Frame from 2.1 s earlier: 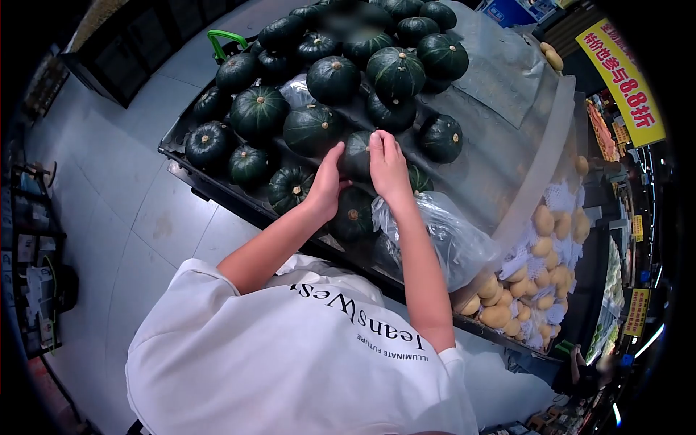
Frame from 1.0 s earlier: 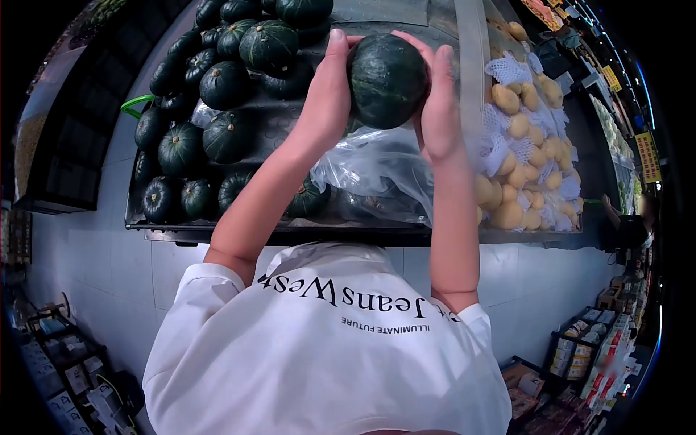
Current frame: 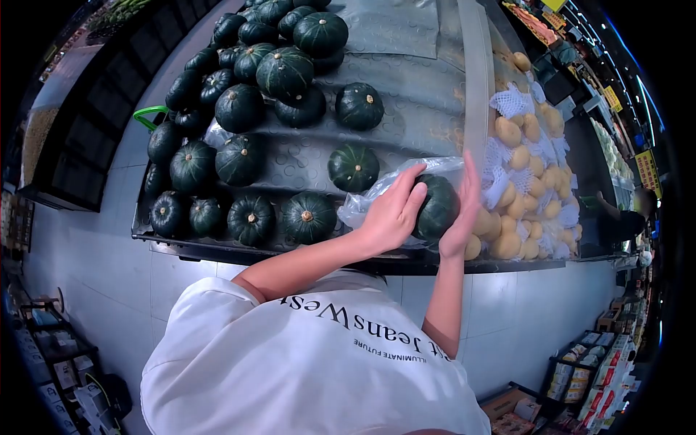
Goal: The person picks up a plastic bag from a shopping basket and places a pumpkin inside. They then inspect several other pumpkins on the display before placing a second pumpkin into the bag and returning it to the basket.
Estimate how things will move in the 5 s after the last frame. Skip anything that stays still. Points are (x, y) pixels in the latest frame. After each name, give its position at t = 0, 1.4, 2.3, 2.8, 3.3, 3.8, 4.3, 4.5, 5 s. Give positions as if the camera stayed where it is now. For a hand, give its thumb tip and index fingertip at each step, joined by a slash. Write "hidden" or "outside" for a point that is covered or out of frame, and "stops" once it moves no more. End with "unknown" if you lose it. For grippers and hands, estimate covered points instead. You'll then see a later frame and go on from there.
dark green pumpkin: (433, 207) (436, 169) hidden hidden hidden hidden hidden hidden hidden
dark green pumpkin: (240, 159) (240, 159) (240, 159) (240, 159) (240, 159) (240, 159) (240, 159) (241, 160) (253, 152)
clear plastic bag: (397, 198) (397, 208) (402, 208) (405, 206) (419, 206) (399, 226) (357, 224) (373, 219) (375, 223)
left hand: (423, 187)/(422, 165) (421, 150)/(422, 127) (388, 121)/(384, 119) (366, 163)/(365, 157) (383, 141)/(379, 137) (360, 182)/(359, 170) (220, 163)/(206, 158) (206, 168)/(210, 162) (198, 182)/(212, 159)
right hand: (482, 200)/(468, 156) (459, 167)/(455, 154) (495, 151)/(483, 143) (540, 174)/(529, 186) (556, 178)/(538, 179) (470, 170)/(460, 174) (391, 96)/(369, 80) (258, 116)/(256, 121) (279, 109)/(259, 122)

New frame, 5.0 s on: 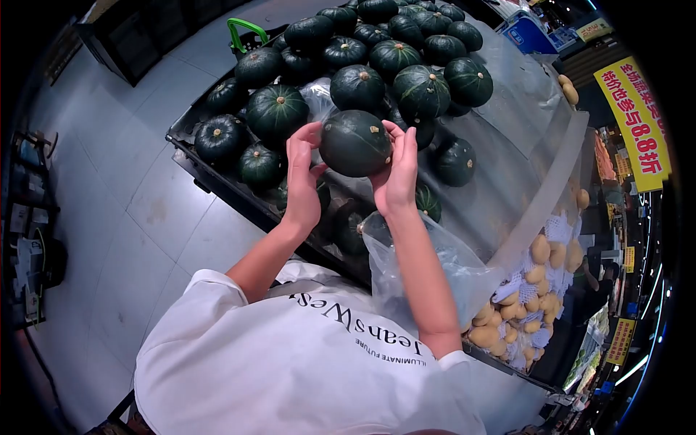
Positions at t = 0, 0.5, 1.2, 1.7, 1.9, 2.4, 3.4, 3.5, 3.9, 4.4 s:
dark green pumpkin: (355, 142) (440, 229) (418, 316) (440, 287) (444, 278) (456, 247) (461, 250) (458, 248) hidden hidden
clear plastic bag: (430, 277) (436, 305) (451, 288) (457, 267) (464, 262) (461, 262) (468, 270) (463, 269) (450, 269) (447, 304)
left hand: (301, 141)/(321, 126) (431, 196)/(444, 190) (439, 285)/(437, 292) (449, 272)/(449, 250) (449, 269)/(449, 245) (455, 261)/(452, 225) (450, 227)/(451, 207) (463, 225)/(461, 206) (480, 231)/(474, 229) (510, 266)/(501, 278)
right hand: (414, 129)/(381, 122) (518, 223)/(478, 193) (469, 315)/(471, 289) (478, 301)/(483, 278) (487, 294)/(490, 270) (480, 257)/(488, 247) (499, 319)/(508, 303) (489, 315)/(493, 299) (485, 280)/(486, 259) (527, 350)/(502, 349)

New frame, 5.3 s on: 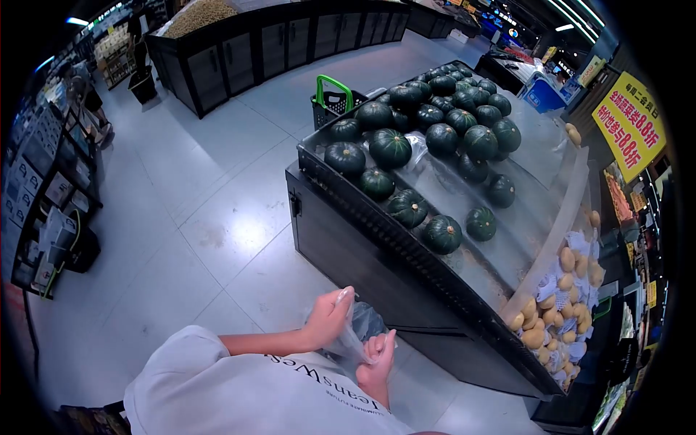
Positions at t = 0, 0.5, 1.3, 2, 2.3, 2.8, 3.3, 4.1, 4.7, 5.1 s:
clear plastic bag: (357, 332) (230, 272) (178, 162) (245, 65) (266, 43) (307, 24) (349, 59) (344, 102) (341, 124) (343, 126)
left hand: (350, 292)/(347, 313) (203, 261)/(209, 280) (154, 177)/(161, 191) (212, 74)/(214, 85) (245, 43)/(244, 52) (300, 13)/(297, 20) (342, 54)/(334, 59) (334, 108)/(329, 111) (329, 133)/(328, 137) (334, 136)/(331, 139)
right hand: (398, 331)/(382, 350) (256, 275)/(250, 292) (197, 166)/(191, 177) (250, 68)/(241, 76) (277, 45)/(269, 51) (324, 29)/(314, 31) (356, 65)/(346, 68) (346, 119)/(339, 123) (340, 142)/(338, 147) (341, 146)/(341, 148)

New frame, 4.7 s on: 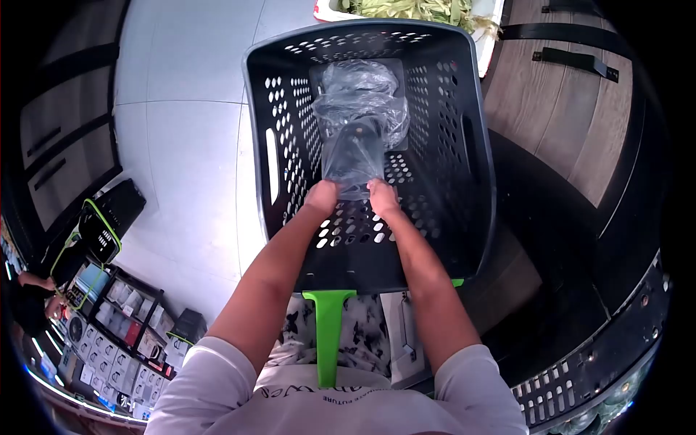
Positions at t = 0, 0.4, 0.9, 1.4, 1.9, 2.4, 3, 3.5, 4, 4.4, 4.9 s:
clear plastic bag: (355, 158) (357, 146) (351, 142) (351, 148) (352, 298) (287, 348) (290, 356) (294, 381) (294, 379) (264, 381) (241, 381)
black shopping basket with green handle: (368, 156) (368, 156) (368, 156) (368, 156) (397, 287) (340, 349) (336, 367) (318, 388) (310, 386) (285, 389) (260, 391)
left hand: (337, 187)/(340, 190) (350, 179)/(345, 181) (336, 173)/(337, 165) (354, 216)/(357, 207) (378, 416)/(380, 388) (330, 409)/(330, 395) (293, 396)/(298, 384) (283, 408)/(284, 397) (270, 397)/(266, 384) (240, 395)/(239, 385) (206, 387)/(210, 380)
right hand: (370, 181)/(370, 184) (376, 183)/(375, 177) (371, 192)/(370, 184) (373, 201)/(382, 190) (413, 238)/(417, 214) (350, 422)/(372, 410) (333, 402)/(339, 403) (315, 407)/(321, 407) (298, 404)/(303, 404) (268, 398)/(273, 400) (220, 392)/(229, 389)

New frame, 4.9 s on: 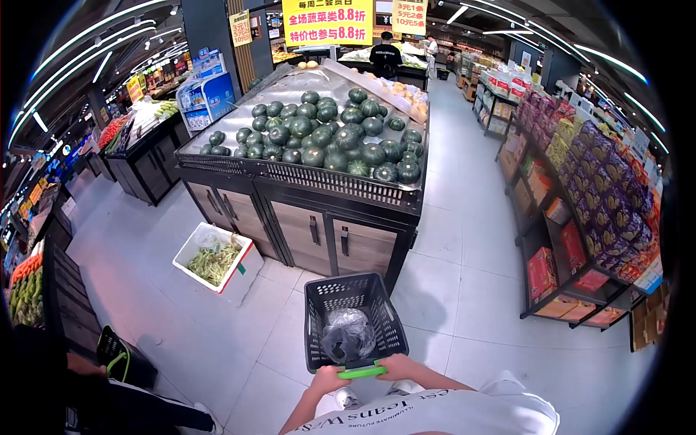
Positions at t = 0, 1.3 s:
clear plastic bag: (347, 340) (402, 332)
black shopping basket with green handle: (352, 321) (413, 323)
left hand: (350, 382)/(344, 375) (355, 311)/(355, 309)
right hand: (377, 379)/(381, 369) (370, 356)/(378, 348)

